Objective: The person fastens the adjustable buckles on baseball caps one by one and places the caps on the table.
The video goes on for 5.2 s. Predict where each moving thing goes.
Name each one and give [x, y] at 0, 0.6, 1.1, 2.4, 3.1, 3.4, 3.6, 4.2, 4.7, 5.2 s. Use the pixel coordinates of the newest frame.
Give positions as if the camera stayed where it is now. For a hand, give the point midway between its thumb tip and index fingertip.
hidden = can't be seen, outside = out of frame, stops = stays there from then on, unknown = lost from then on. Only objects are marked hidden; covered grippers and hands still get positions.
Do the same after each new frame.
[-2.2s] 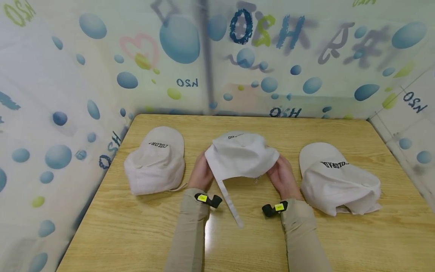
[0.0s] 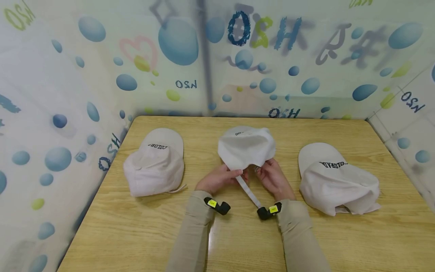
white baseball cap: [246, 147] [253, 149] [254, 150] [243, 138] [241, 136] [241, 136] [239, 135] stops
left hand: [241, 173] [252, 187] [264, 201] [239, 155] [236, 153] [233, 148] [233, 146] [227, 141] [227, 141] [234, 143]
right hand: [257, 160] [267, 161] [268, 159] [259, 154] [256, 152] [253, 150] stops

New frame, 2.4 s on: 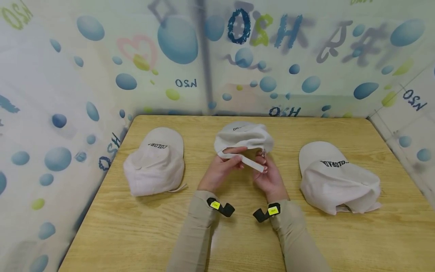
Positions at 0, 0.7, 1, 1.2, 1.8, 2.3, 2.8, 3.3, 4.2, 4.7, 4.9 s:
left hand: [239, 154] [237, 152] [234, 147] [233, 146] [228, 140] [228, 140] [234, 143] [236, 144] [238, 149] [239, 154] [240, 154]
right hand: [259, 153] [256, 151] [254, 150] [253, 148] [253, 148] [253, 149] [252, 150] [249, 151] [250, 153] [251, 158] [250, 158]

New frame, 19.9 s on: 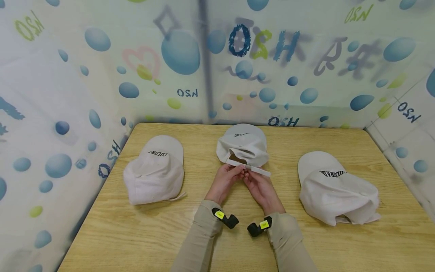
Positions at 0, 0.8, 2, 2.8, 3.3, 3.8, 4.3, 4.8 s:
left hand: [239, 166] [240, 167] [238, 165] [239, 165] [240, 166] [241, 166] [235, 161] [214, 151]
right hand: [245, 168] [247, 165] [247, 164] [242, 167] [244, 167] [245, 167] [248, 165] [267, 157]

